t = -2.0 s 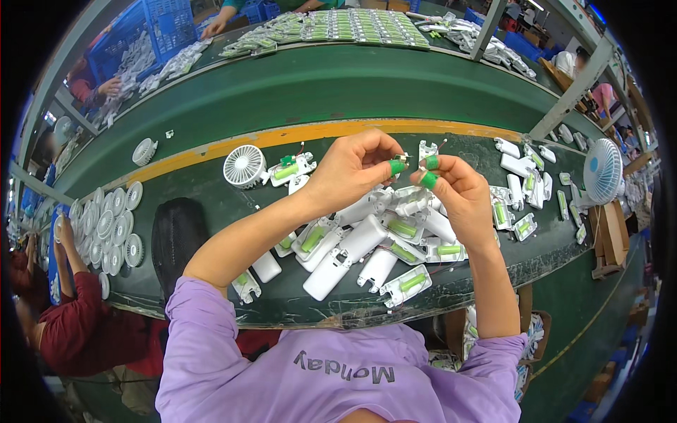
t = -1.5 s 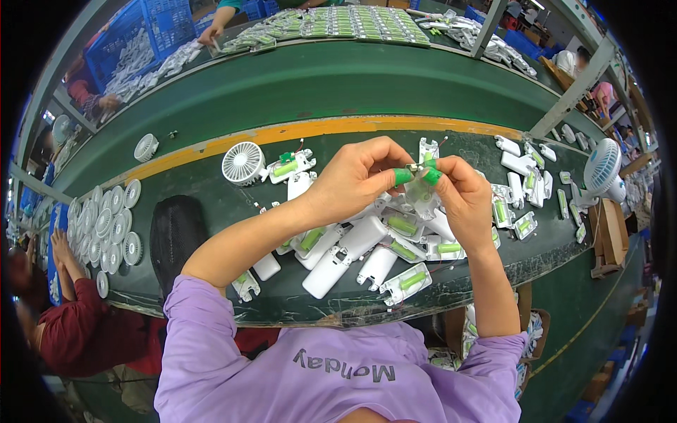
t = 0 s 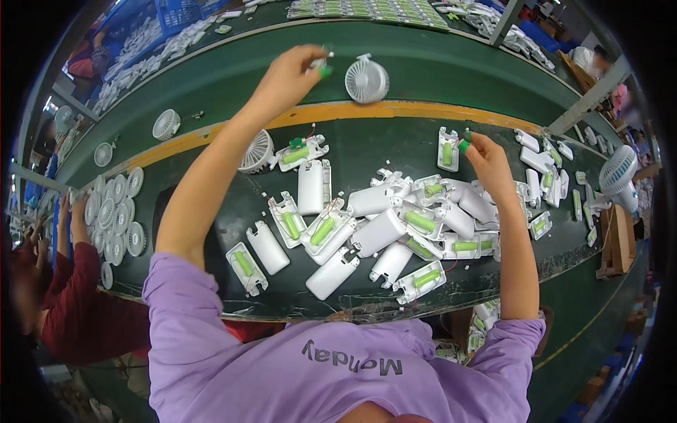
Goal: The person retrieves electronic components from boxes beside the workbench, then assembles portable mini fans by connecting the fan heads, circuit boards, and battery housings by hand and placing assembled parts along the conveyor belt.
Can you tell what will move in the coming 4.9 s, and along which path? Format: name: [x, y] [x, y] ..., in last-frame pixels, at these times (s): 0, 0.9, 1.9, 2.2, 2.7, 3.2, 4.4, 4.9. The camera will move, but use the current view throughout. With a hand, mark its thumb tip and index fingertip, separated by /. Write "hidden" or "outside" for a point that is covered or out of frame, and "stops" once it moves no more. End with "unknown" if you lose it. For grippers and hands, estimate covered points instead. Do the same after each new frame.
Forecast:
white round fan head: [366, 80] [459, 58] stops
white battery housing with green cell: [319, 62] [437, 76] stops
white round fan head: [257, 151] [216, 141] [329, 193] [332, 193] [336, 189] [354, 169] [399, 71] [399, 71]
white battery housing with green cell: [449, 149] [428, 144] [363, 170] [365, 175] [363, 180] [387, 119] [422, 88] [422, 88]
white round fan head: [166, 124] [166, 124] [166, 124] [166, 124] [166, 124] [166, 124] hidden [353, 153]
white battery housing with green cell: [299, 152] [299, 152] [299, 152] [299, 152] [299, 152] [299, 152] [332, 145] [377, 156]
left hand: [317, 72]/[320, 59] [270, 127]/[260, 111] [340, 135]/[346, 125] [341, 145]/[352, 139] [341, 158]/[353, 152] [337, 92]/[344, 84] [282, 104]/[280, 92] [351, 119]/[359, 102]
right hand: [466, 142]/[469, 133] [448, 121]/[438, 117] [376, 135]/[374, 132] [378, 143]/[379, 141] [379, 150]/[383, 145] [384, 76]/[385, 87] [330, 110]/[330, 110] [383, 122]/[376, 116]

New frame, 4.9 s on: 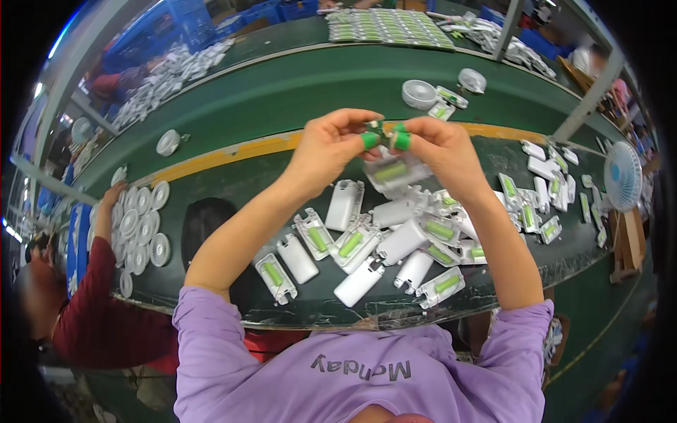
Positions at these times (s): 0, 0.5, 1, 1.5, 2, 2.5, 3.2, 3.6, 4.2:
white round fan head: [376, 169] [362, 196] [320, 198] [363, 119] [440, 85] stops
white battery housing with green cell: [396, 172] [404, 176] [370, 178] [387, 94] [463, 102] stops
white round fan head: [168, 142] [168, 142] [168, 142] [168, 142] [168, 142] [189, 136] [308, 125] [373, 171] [384, 168]
white battery housing with green cell: [342, 205] [342, 205] [342, 205] [342, 205] [342, 205] [335, 199] [416, 161] [405, 172] [413, 179]
left hand: [374, 138]/[380, 122] [377, 147]/[383, 141] [372, 150]/[379, 151] [278, 126]/[279, 111] [207, 140]/[206, 131] [227, 135]/[227, 130] [332, 124]/[338, 117] [384, 134]/[386, 126] [392, 138]/[396, 136]
right hand: [402, 139]/[396, 135] [407, 145]/[406, 146] [393, 143]/[403, 147] [419, 68]/[414, 71] [333, 181]/[338, 174] [343, 165]/[346, 166] [423, 127]/[421, 130] [415, 140]/[409, 136] [419, 143]/[416, 142]

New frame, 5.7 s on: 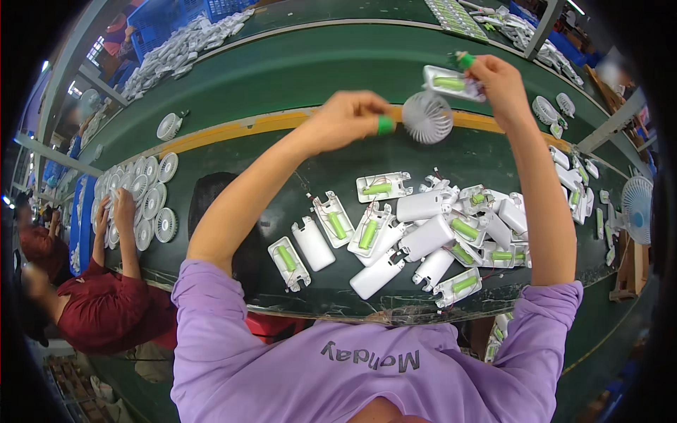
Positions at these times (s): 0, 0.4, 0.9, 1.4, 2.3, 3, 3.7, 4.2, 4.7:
white round fan head: [427, 116] [457, 81] stops
white battery housing with green cell: [453, 84] [482, 103] stops
white round fan head: [169, 126] [169, 126] [169, 126] [169, 126] [169, 126] [209, 101] [384, 142] [437, 174] [431, 191]
white battery housing with green cell: [382, 187] [382, 187] [382, 187] [399, 149] [377, 129] [407, 139] [442, 129] [480, 149] [478, 171]
white battery housing with green cell: [288, 262] [288, 262] [338, 239] [347, 228] [343, 221] stops
plain white battery housing: [313, 244] [313, 244] [349, 212] [365, 199] stops
white battery housing with green cell: [334, 220] [334, 220] [362, 188] [390, 178] stops
left hand: [386, 128]/[390, 114] [279, 277]/[328, 215] [348, 259]/[360, 201] [353, 213]/[372, 174] [228, 101]/[227, 96] [244, 88]/[241, 81] [413, 100]/[416, 95] [436, 113]/[438, 113] [437, 141]/[445, 140]
right hand: [468, 64]/[467, 71] [453, 147]/[460, 149] [444, 172]/[444, 169] [440, 165]/[437, 161] [426, 124]/[421, 125] [430, 117]/[424, 119] [441, 102]/[437, 100] [463, 120]/[461, 118] [472, 142]/[474, 137]

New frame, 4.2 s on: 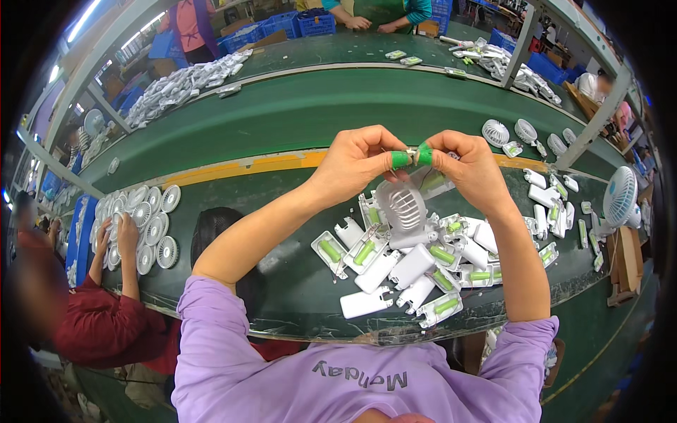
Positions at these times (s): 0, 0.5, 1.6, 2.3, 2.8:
white round fan head: [402, 206] [400, 221] [488, 115] stops
white battery housing with green cell: [436, 182] [438, 200] [509, 112] stops
left hand: [403, 155]/[406, 154] [405, 179]/[413, 177] [330, 144]/[322, 150] [335, 151]/[321, 159] [338, 151]/[324, 159]
right hand: [428, 158]/[428, 156] [436, 177]/[439, 171] [485, 143]/[484, 144] [475, 166]/[476, 165] [476, 166]/[477, 165]

